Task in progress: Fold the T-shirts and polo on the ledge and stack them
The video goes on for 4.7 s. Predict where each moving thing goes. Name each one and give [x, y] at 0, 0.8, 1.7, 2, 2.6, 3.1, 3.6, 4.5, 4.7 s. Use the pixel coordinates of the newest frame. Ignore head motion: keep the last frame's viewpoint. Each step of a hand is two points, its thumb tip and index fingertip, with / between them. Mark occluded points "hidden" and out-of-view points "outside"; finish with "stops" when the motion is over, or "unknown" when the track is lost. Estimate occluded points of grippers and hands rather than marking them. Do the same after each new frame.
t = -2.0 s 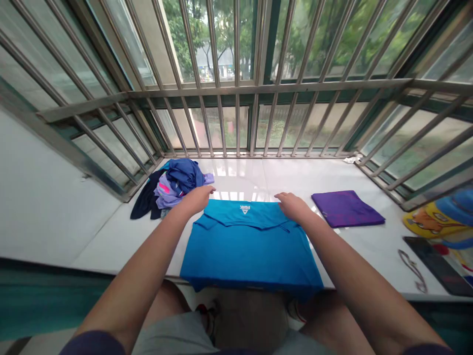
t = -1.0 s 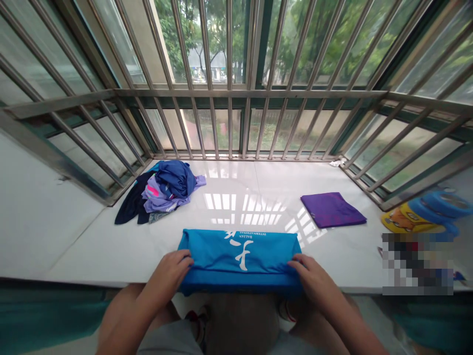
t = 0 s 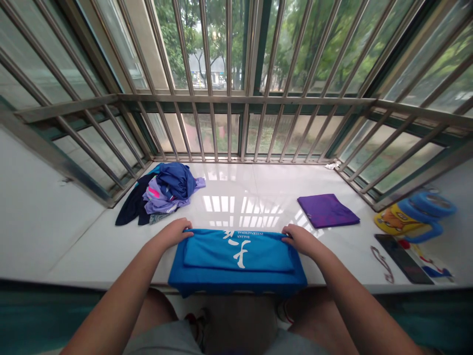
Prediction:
turquoise T-shirt with white print: [238, 260] [241, 266] [239, 241] [241, 239] [241, 241] [241, 258] [243, 221] [241, 256] [243, 270]
left hand: [192, 233]/[190, 233] [182, 287]/[187, 278] [210, 219]/[212, 209] [204, 215]/[204, 208] [189, 244]/[191, 240] [199, 245]/[202, 230] [194, 228]/[195, 228] [181, 289]/[184, 288] unknown
right hand: [285, 237]/[284, 237] [313, 282]/[298, 273] [260, 228]/[258, 214] [273, 218]/[271, 203] [295, 244]/[286, 240] [285, 247]/[280, 232] [296, 231]/[290, 228] [300, 272]/[294, 270] [318, 305]/[309, 301]

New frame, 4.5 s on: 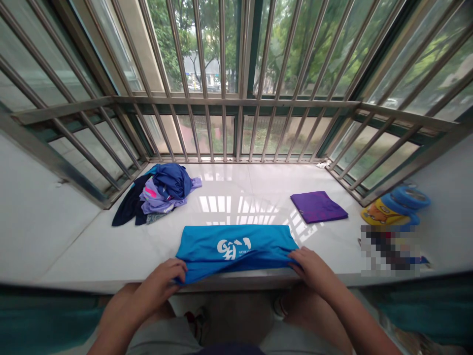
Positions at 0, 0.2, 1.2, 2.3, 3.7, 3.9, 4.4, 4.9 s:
turquoise T-shirt with white print: [236, 251] [239, 265] [253, 247] [232, 252] [316, 204] [320, 202] [322, 193] [325, 183]
right hand: [293, 264]/[287, 263] [309, 294]/[301, 291] [309, 239]/[307, 246] [211, 281]/[206, 279] [334, 197]/[336, 198] [298, 210]/[303, 203] unknown

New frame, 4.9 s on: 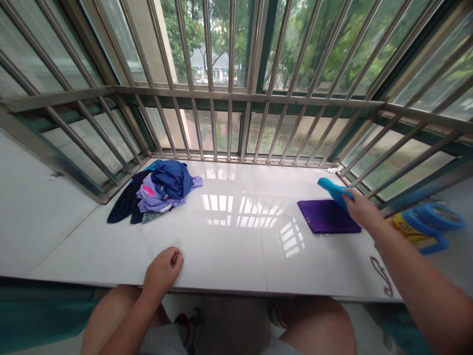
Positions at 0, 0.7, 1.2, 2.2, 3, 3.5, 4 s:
turquoise T-shirt with white print: [336, 192] [324, 212] [322, 212] [331, 212] [333, 218] [336, 224] [336, 224]
left hand: [179, 255]/[177, 261] [180, 254]/[178, 261] [179, 254]/[177, 261] [179, 255]/[177, 261] [178, 255]/[177, 260] [178, 246]/[179, 249] unknown
right hand: [341, 196]/[339, 193] [331, 214]/[335, 214] [335, 205]/[340, 207] [354, 213]/[348, 201] unknown

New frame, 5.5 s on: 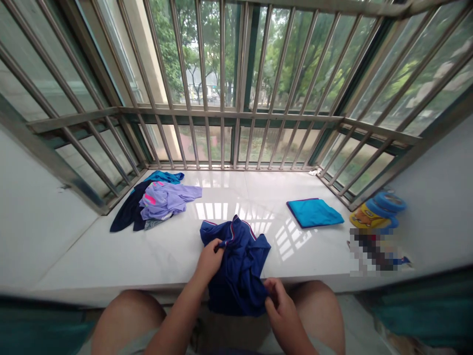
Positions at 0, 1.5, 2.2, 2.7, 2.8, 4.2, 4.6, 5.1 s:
navy polo with striped collar: [236, 264] [216, 235] [224, 245] [206, 247] [203, 248] [227, 266] [229, 274] [238, 283]
left hand: [224, 245]/[227, 246] [117, 179]/[105, 174] [215, 285]/[220, 273] [237, 275]/[229, 254] [232, 263]/[228, 254] [191, 241]/[190, 235] [203, 253]/[199, 240] [162, 302]/[165, 293]
right hand: [265, 295]/[263, 290] [306, 177]/[307, 177] [275, 245]/[279, 245] [232, 299]/[226, 282] [220, 331]/[214, 307] [258, 236]/[262, 237] [267, 251]/[267, 249] [312, 278]/[302, 268]

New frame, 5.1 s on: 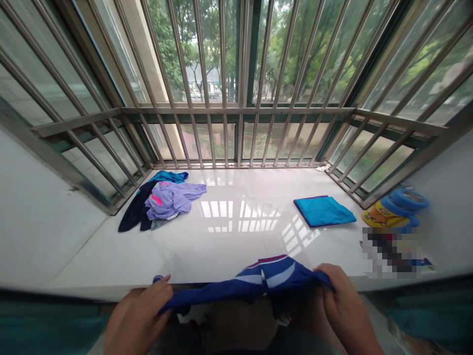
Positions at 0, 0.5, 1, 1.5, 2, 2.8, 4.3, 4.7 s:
navy polo with striped collar: [244, 286] [240, 247] [238, 239] [240, 243] [242, 243] [245, 245] [253, 238] [252, 239]
left hand: [169, 303]/[171, 294] [160, 194]/[144, 180] [211, 234]/[213, 226] [181, 238]/[173, 244] [204, 250]/[217, 242] [194, 254]/[194, 240] [183, 252]/[191, 240] [183, 252]/[190, 246]
right hand: [322, 282]/[311, 270] [323, 154]/[327, 153] [251, 228]/[253, 215] [257, 242]/[259, 228] [258, 243]/[258, 229] [258, 241]/[255, 229] [201, 207]/[205, 204] [200, 206]/[197, 199]

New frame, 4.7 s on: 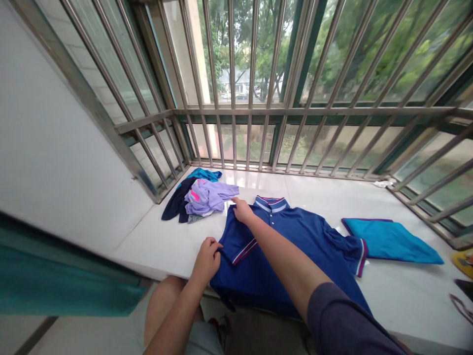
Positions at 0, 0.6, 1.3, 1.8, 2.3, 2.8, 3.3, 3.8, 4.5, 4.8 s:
navy polo with striped collar: [288, 254] [281, 258] [281, 260] [279, 260] [280, 262] [267, 256] [263, 255] stops
left hand: [215, 251]/[222, 247] [217, 247]/[220, 247] [216, 287]/[213, 291] [211, 289]/[211, 297] [212, 280]/[216, 268] [214, 271]/[217, 259] [235, 259]/[236, 249] [248, 256]/[249, 244] stops
right hand: [233, 208]/[230, 201] [261, 265]/[259, 244] [299, 262]/[299, 246] [298, 261]/[299, 246] [298, 262]/[299, 246] [289, 266]/[288, 250] [338, 253]/[350, 257] unknown

